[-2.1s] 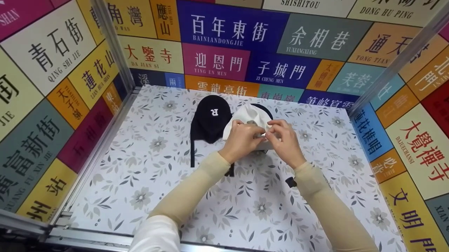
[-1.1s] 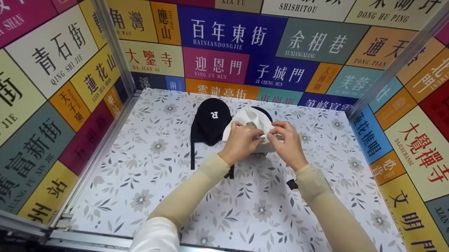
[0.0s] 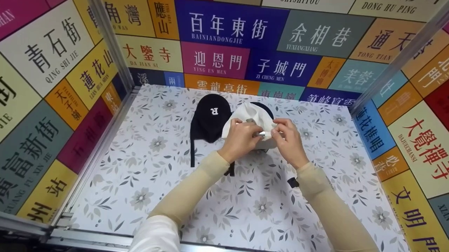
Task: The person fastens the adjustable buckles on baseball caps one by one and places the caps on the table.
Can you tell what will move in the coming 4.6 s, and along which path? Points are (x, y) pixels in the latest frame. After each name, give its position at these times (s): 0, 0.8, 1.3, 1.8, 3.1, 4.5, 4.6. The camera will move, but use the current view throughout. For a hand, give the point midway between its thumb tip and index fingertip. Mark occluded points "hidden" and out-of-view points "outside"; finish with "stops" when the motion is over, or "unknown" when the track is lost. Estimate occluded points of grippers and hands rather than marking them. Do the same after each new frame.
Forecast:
left hand: (268, 132) (267, 132) (270, 132) (270, 130) (267, 130) (265, 140) (265, 141)
right hand: (276, 130) (274, 130) (271, 131) (270, 131) (271, 130) (263, 111) (263, 113)

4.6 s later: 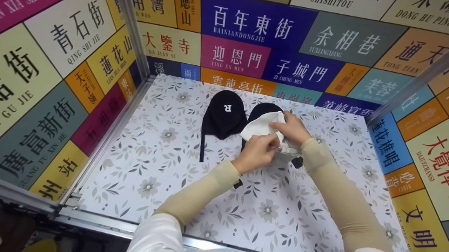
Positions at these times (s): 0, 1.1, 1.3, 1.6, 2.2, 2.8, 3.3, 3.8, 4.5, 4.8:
white baseball cap: (269, 128) (285, 138) (295, 133) (308, 125) (324, 119) (312, 125) (313, 124) (313, 128) (308, 137) (308, 137)
left hand: (279, 145) (277, 144) (277, 144) (277, 146) (277, 145) (271, 143) (272, 145) (271, 145) (269, 144) (266, 143)
right hand: (278, 115) (291, 115) (301, 109) (315, 103) (334, 104) (323, 117) (308, 136) (307, 140) (301, 112) (284, 118)

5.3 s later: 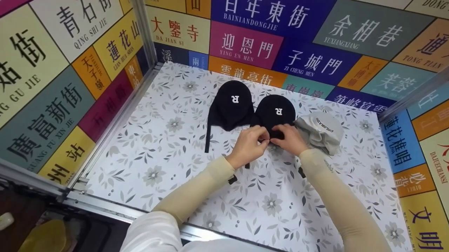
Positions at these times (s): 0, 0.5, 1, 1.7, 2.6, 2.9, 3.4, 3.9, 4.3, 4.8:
black baseball cap with white R: (275, 118) (276, 118) (274, 117) (274, 113) (284, 110) (288, 112) (290, 128) (286, 135) (288, 136) (285, 131)
left hand: (271, 137) (268, 137) (266, 137) (263, 135) (262, 133) (261, 131) (264, 120) (279, 119) (279, 125) (276, 122)
right hand: (276, 131) (282, 133) (285, 122) (293, 104) (307, 87) (309, 89) (304, 102) (291, 109) (287, 110) (289, 116)

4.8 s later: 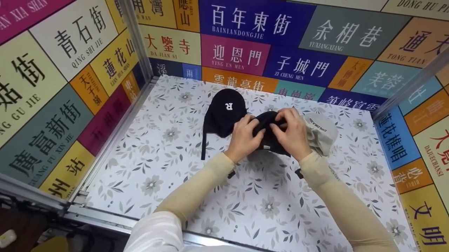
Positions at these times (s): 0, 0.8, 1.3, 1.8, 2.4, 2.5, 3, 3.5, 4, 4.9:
right hand: (279, 118) (278, 131) (280, 129) (284, 124) (293, 121) (292, 123) (283, 134) (282, 136) (282, 132) (283, 128)

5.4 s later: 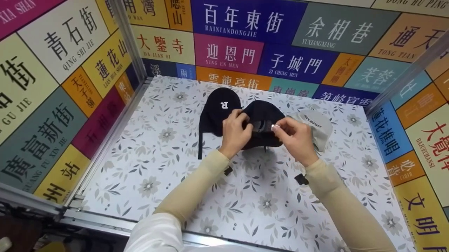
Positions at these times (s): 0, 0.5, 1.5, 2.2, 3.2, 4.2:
black baseball cap with white R: (263, 125) (264, 131) (266, 132) (268, 132) (268, 134) (266, 135)
left hand: (254, 120) (257, 119) (275, 139) (269, 139) (277, 126) (271, 119)
right hand: (279, 125) (284, 118) (288, 113) (288, 115) stops

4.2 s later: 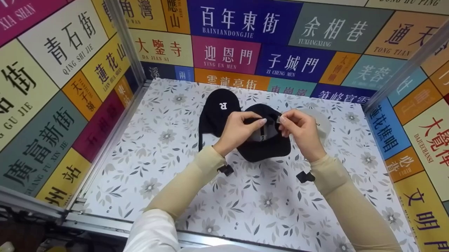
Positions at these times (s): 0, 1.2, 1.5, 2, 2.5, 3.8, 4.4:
black baseball cap with white R: (265, 134) (262, 136) (261, 135) (260, 135) (261, 137) (257, 143) (257, 143)
right hand: (285, 117) (279, 122) (278, 121) (276, 123) (274, 123) (284, 122) (281, 123)

